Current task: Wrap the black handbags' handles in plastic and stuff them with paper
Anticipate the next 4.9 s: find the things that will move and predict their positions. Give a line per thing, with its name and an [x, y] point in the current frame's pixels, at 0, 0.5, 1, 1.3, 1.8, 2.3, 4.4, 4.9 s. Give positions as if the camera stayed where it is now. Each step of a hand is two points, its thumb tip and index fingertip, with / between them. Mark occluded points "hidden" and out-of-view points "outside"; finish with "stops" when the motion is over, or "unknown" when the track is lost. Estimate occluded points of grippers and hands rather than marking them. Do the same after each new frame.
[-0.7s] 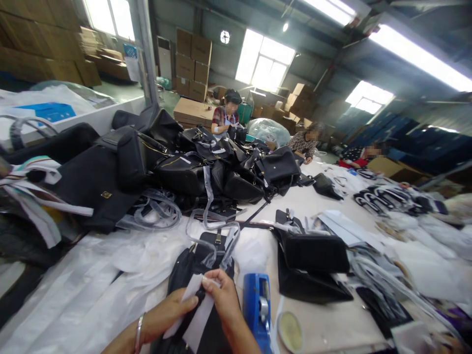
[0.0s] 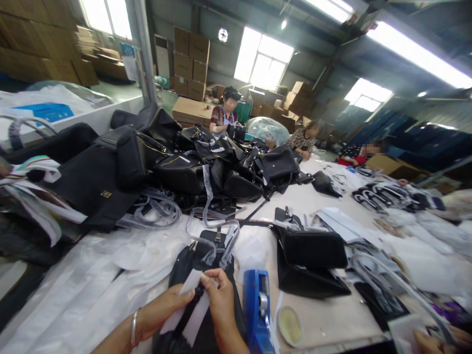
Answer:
white wrapping sheet: [190, 303] [194, 300] [194, 303] [198, 292] [201, 293] [202, 291] [192, 293] [178, 296]
left hand: [197, 290]/[207, 289] [200, 288]/[205, 294] [202, 289]/[206, 304] [204, 297]/[207, 292] [202, 291]/[207, 298] [201, 291]/[209, 281] [201, 288]/[197, 280] [186, 278]/[183, 275]
right hand: [205, 277]/[206, 278] [220, 284]/[212, 276] [207, 281]/[203, 290] [208, 278]/[205, 289] [208, 284]/[206, 289] [211, 281]/[213, 289] unknown

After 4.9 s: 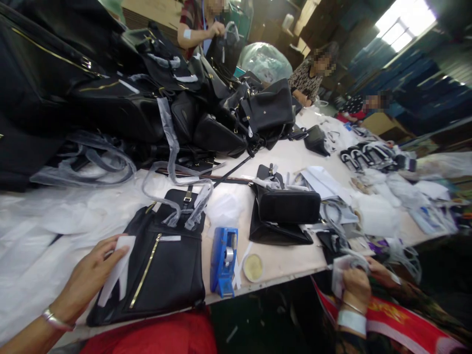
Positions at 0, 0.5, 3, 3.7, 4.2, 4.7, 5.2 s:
white wrapping sheet: [118, 265] [113, 268] hidden [142, 271] [144, 269] [139, 271] [143, 261]

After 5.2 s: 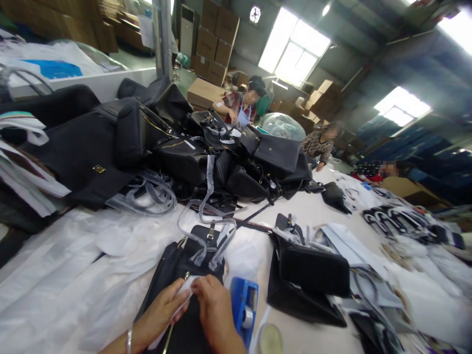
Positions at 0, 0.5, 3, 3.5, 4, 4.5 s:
white wrapping sheet: [179, 299] [171, 300] [178, 312] [179, 313] [171, 312] [171, 313]
left hand: [192, 289]/[193, 296] [185, 277]/[189, 285] [186, 311]/[178, 311] [188, 311]/[180, 311] [182, 301]/[178, 316] [180, 307]/[183, 308]
right hand: [201, 291]/[193, 289] [192, 276]/[193, 271] outside outside unknown

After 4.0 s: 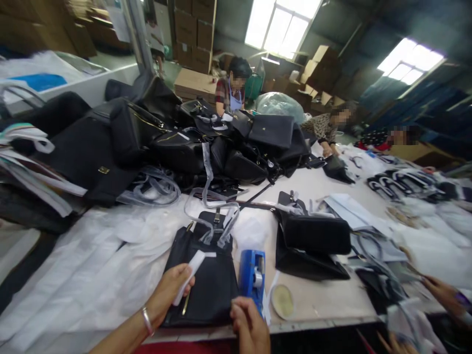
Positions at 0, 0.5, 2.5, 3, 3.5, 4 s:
left hand: [197, 266]/[195, 279] [196, 271]/[199, 274] [196, 267]/[193, 265] [205, 315]/[233, 308] [249, 319]/[256, 315] [235, 280]/[231, 277]

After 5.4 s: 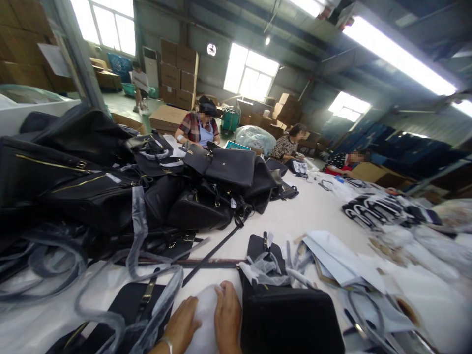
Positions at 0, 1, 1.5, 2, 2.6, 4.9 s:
white wrapping sheet: [206, 315] outside outside outside outside outside
left hand: [194, 325]/[196, 302] outside outside outside outside outside
right hand: [220, 289]/[219, 292] outside outside outside outside outside

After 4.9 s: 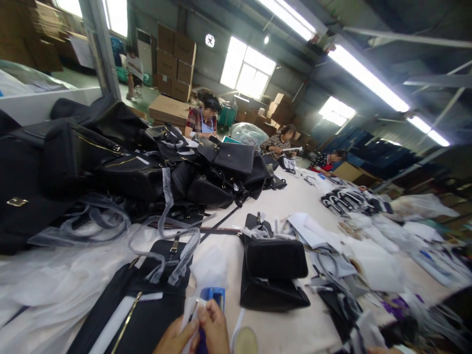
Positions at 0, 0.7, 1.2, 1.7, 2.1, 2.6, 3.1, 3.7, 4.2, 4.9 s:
white wrapping sheet: [192, 315] [198, 316] [199, 323] [197, 324] [201, 326] [205, 328] [189, 350] stops
left hand: [200, 316]/[203, 340] [201, 330]/[203, 321] [201, 334]/[202, 326] [196, 332]/[201, 314] [198, 336]/[207, 317] [205, 346]/[210, 320] [207, 329]/[202, 330] [206, 336]/[202, 334] [206, 332]/[204, 335] [206, 333]/[205, 337]
right hand: [202, 307]/[199, 315] [204, 306]/[198, 310] [208, 310]/[201, 310] [208, 310]/[205, 311] [211, 308]/[214, 313] [214, 316]/[216, 314] [241, 335]/[238, 333] outside outside outside

